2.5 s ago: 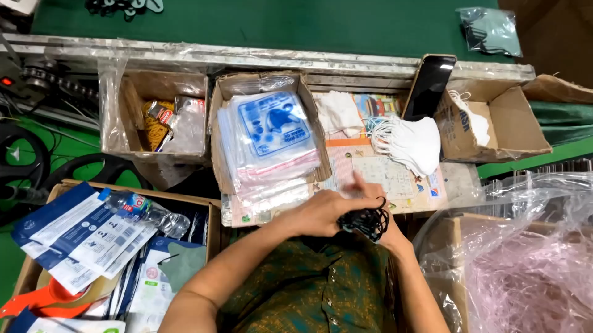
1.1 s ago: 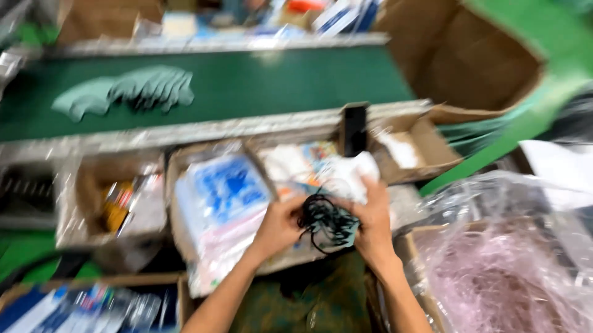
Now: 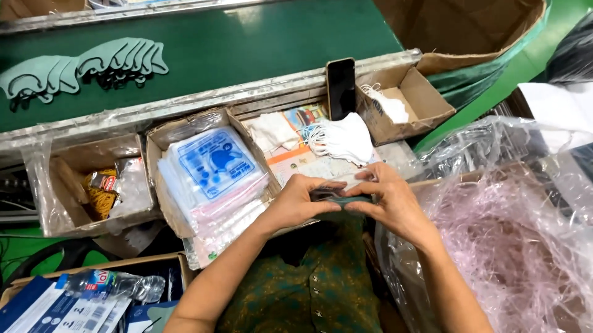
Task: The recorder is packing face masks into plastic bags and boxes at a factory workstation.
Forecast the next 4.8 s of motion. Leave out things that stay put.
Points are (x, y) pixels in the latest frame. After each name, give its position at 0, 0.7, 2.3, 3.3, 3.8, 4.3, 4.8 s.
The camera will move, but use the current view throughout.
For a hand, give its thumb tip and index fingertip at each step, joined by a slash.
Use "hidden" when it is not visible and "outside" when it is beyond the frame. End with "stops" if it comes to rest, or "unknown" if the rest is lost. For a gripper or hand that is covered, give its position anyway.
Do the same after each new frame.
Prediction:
stack of green face masks: (339, 198) (345, 238) (350, 237) (361, 28) hidden hidden hidden
stack of green face masks: (39, 79) (39, 79) (39, 79) (39, 79) (39, 79) (149, 19) (314, 139)
clear plastic bag with blue print: (337, 195) (343, 230) (347, 232) (360, 26) hidden hidden hidden
left hand: (337, 210)/(344, 189) (344, 219)/(348, 175) (315, 190)/(321, 196) (220, 92)/(201, 69) (186, 71)/(135, 29) (162, 42)/(156, 29) (313, 158)/(310, 138)
right hand: (349, 210)/(347, 194) (357, 182)/(357, 169) (414, 213)/(404, 212) unknown

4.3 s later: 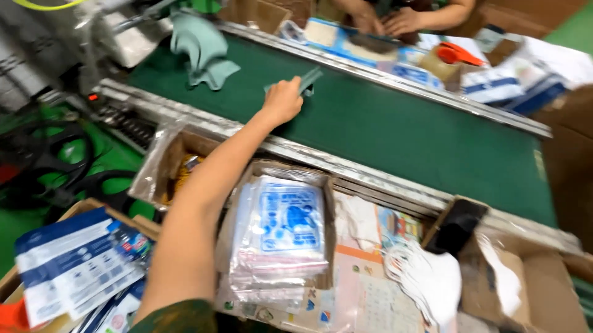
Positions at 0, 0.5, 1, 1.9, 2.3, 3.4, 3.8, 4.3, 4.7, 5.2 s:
stack of green face masks: (298, 85) (394, 325) outside (363, 330) outside (337, 329) outside outside outside outside
clear plastic bag with blue print: (287, 220) (287, 220) (287, 220) (287, 220) (287, 220) (277, 249) (333, 322) outside outside outside
left hand: (296, 97)/(298, 85) (374, 291)/(383, 265) outside/(374, 291) outside/(369, 282) outside (318, 260)/(320, 256) (351, 302)/(365, 263) outside/(389, 307) outside/(369, 329) outside/(381, 327)
right hand: (524, 317)/(574, 272) (395, 299)/(408, 267) outside/(456, 326) (357, 330)/(367, 305) outside/(358, 307) (344, 300)/(351, 293) (368, 302)/(370, 294) outside outside outside

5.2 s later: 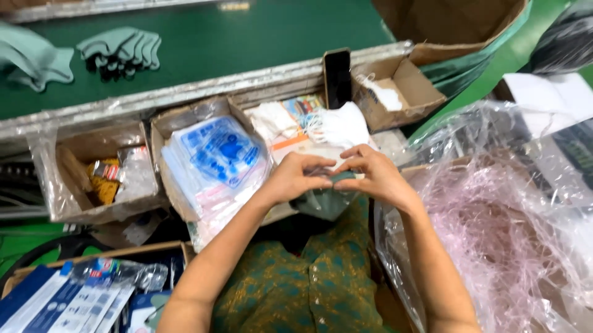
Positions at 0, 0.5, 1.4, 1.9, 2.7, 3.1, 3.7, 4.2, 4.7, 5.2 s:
stack of green face masks: (329, 192) (340, 192) (357, 162) (358, 173) (342, 167) (399, 32) hidden hidden hidden hidden
stack of green face masks: (35, 59) (35, 59) (35, 59) (35, 59) (35, 59) (35, 59) (35, 59) (35, 59) (122, 32) (267, 80)
clear plastic bag with blue print: (329, 191) (343, 183) (356, 155) (358, 166) (342, 160) (399, 25) hidden hidden hidden hidden
clear plastic bag with blue print: (225, 155) (225, 155) (225, 155) (225, 155) (225, 155) (225, 155) (234, 129) (228, 130) stops
left hand: (328, 186)/(335, 167) (336, 174)/(342, 140) (352, 153)/(342, 111) (355, 158)/(353, 116) (323, 140)/(314, 135) (245, 106)/(235, 86) (239, 120)/(236, 105) (202, 54)/(182, 21) (151, 49)/(114, 20) (251, 92)/(259, 75)
right hand: (337, 190)/(337, 174) (387, 146)/(392, 137) (502, 194)/(507, 180) (387, 162)/(379, 142) (379, 152)/(398, 157) (422, 63)/(428, 48) (298, 141)/(295, 133) (303, 130)/(300, 120) (303, 133)/(298, 125) (314, 95)/(330, 53)

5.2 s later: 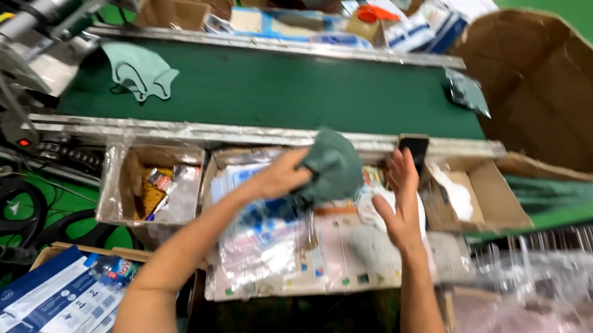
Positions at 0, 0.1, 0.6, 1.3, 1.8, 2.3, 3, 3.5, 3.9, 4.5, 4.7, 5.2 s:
stack of green face masks: (329, 169) (348, 216) (426, 265) (367, 274) (370, 302) (396, 274) (341, 243) (394, 265) (399, 282) (385, 301) (382, 299) (388, 330)
clear plastic bag with blue print: (264, 215) (264, 215) (264, 215) (264, 215) (264, 215) (258, 197) (283, 221) (383, 271) (396, 288) (387, 299) (385, 293) (390, 321)
left hand: (310, 170)/(323, 153) (329, 209)/(343, 189) (352, 281)/(347, 229) (360, 281)/(351, 232) (364, 296)/(381, 270) (278, 203)/(276, 205) (303, 224)/(302, 207) (365, 278)/(380, 248) (386, 291)/(402, 264) (388, 289)/(401, 267) (384, 283)/(397, 258) (397, 306)/(411, 266)
right hand: (376, 195)/(406, 154) (369, 209)/(384, 169) (434, 266)/(439, 265) (363, 279)/(376, 247) (355, 291)/(362, 261) (379, 278)/(390, 270) (329, 242)/(337, 228) (398, 270)/(400, 252) (407, 291)/(407, 269) (394, 298)/(398, 280) (397, 295)/(402, 278) (422, 275)/(426, 270)

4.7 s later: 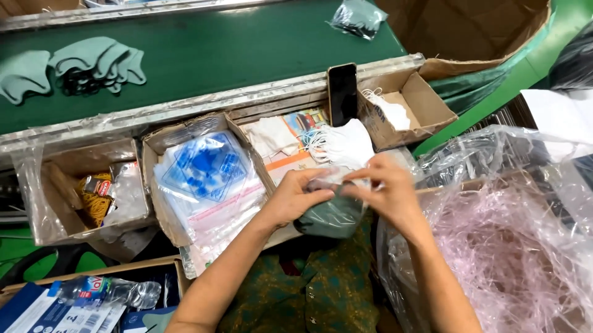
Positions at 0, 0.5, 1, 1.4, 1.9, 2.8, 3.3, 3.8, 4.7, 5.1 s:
stack of green face masks: (331, 211) (341, 235) (345, 218) (352, 227) (355, 252) (381, 43) (381, 43) (381, 43) (381, 43) hidden
clear plastic bag with blue print: (331, 204) (341, 225) (344, 211) (353, 219) (351, 246) (380, 41) (380, 41) (380, 41) (380, 41) hidden
clear plastic bag with blue print: (206, 168) (206, 168) (206, 168) (206, 168) (206, 168) (215, 165) (227, 171) (228, 163) stops
left hand: (331, 199)/(338, 176) (346, 213)/(350, 177) (342, 203)/(342, 172) (349, 209)/(354, 178) (312, 206)/(324, 207) (246, 182)/(235, 168) (240, 199)/(241, 174) (247, 98)/(242, 82) (221, 93)/(219, 65) (191, 59)/(141, 7)
right hand: (343, 204)/(344, 189) (357, 179)/(359, 173) (484, 246)/(490, 233) (391, 215)/(383, 195) (411, 227)/(402, 229) (350, 140)/(357, 121) (330, 185)/(328, 178) (331, 191)/(336, 190) (333, 198)/(333, 195) (325, 193)/(324, 188)

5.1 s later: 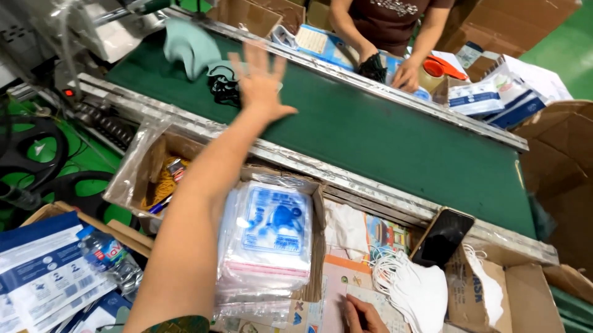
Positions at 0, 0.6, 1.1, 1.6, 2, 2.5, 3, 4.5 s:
stack of green face masks: (230, 83) (347, 198) outside (362, 323) outside outside outside (314, 286)
clear plastic bag with blue print: (276, 224) (276, 224) (276, 224) (276, 224) (276, 224) (276, 224) (249, 239) (245, 267)
left hand: (293, 113)/(279, 58) (324, 196)/(328, 190) (313, 293)/(325, 271) outside/(336, 311) outside/(336, 301) outside (270, 265)/(270, 260) (245, 230)/(252, 207)
right hand: (348, 304)/(350, 298) (388, 290)/(421, 263) outside outside outside/(351, 321) outside/(349, 317) outside (300, 282)/(307, 274)

